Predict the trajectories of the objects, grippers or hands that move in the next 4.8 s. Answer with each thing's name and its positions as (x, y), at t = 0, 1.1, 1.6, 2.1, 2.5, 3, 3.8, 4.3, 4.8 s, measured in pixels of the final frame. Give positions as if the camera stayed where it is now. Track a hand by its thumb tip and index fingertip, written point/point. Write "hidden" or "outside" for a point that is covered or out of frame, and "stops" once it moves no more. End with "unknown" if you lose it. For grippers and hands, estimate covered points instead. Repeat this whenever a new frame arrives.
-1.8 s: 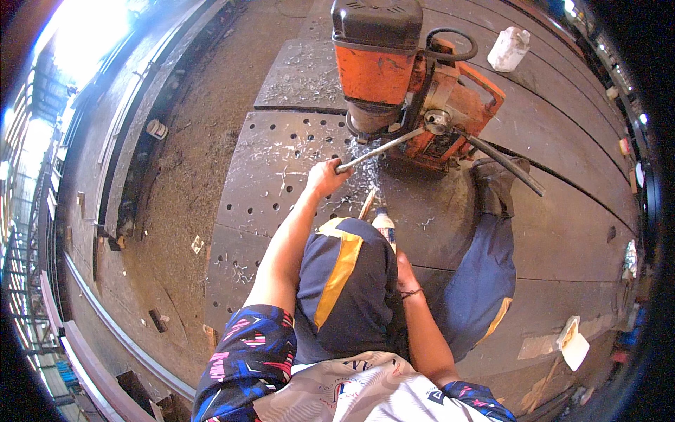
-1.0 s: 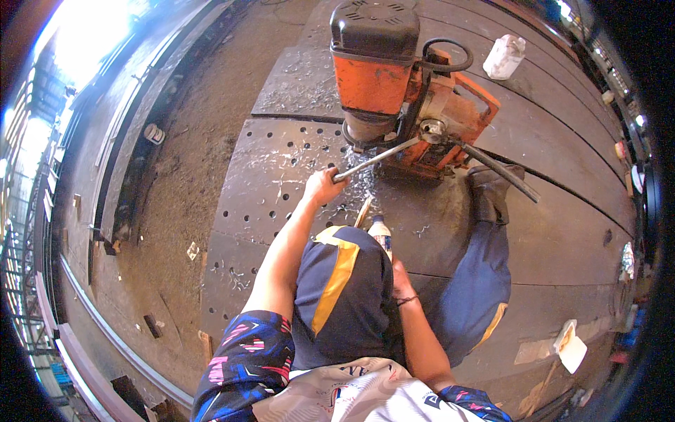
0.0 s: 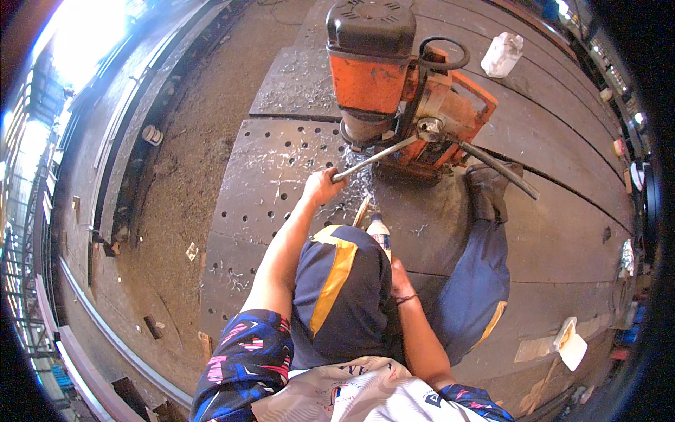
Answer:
orange magnetic drill with feed lever: (403, 99) (404, 99) (413, 98) stops
small plastic bottle with blue cap: (379, 235) (379, 235) (368, 216) stops
right hand: (374, 259)/(371, 252) (374, 257)/(372, 252) (370, 237)/(368, 242) (369, 222)/(367, 228) (370, 224)/(369, 229) stops

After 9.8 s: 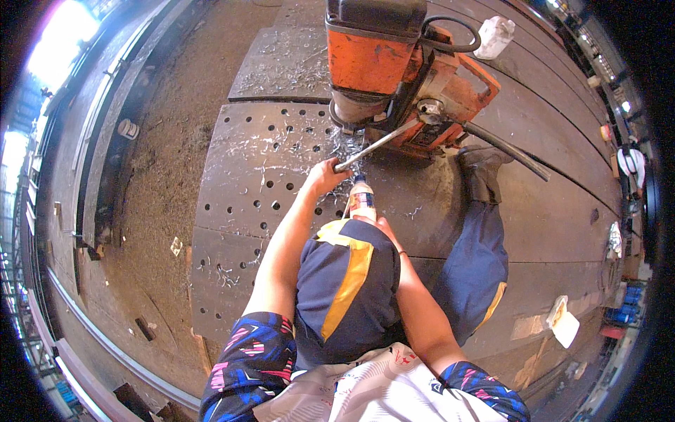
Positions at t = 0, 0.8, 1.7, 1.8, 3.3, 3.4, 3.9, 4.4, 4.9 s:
orange magnetic drill with feed lever: (404, 81) (403, 82) (419, 73) (416, 73) (389, 75) (402, 72) (406, 81) (415, 73) (425, 81)
small plastic bottle with blue cap: (363, 202) (370, 201) (408, 279) (410, 284) hidden hidden (422, 290) stops
left hand: (352, 173)/(340, 170) (355, 176)/(345, 173) (608, 173)/(603, 129) (608, 181)/(603, 139) (583, 196)/(583, 177) (578, 214)/(583, 196) (543, 111)/(523, 84) outside outside
right hand: (357, 217)/(355, 219) (362, 221)/(363, 213) (402, 287)/(397, 262) (404, 289)/(397, 266) (533, 138)/(508, 123) (571, 164)/(545, 142) (540, 195)/(544, 183) (541, 183)/(547, 174) (551, 145)/(557, 144)

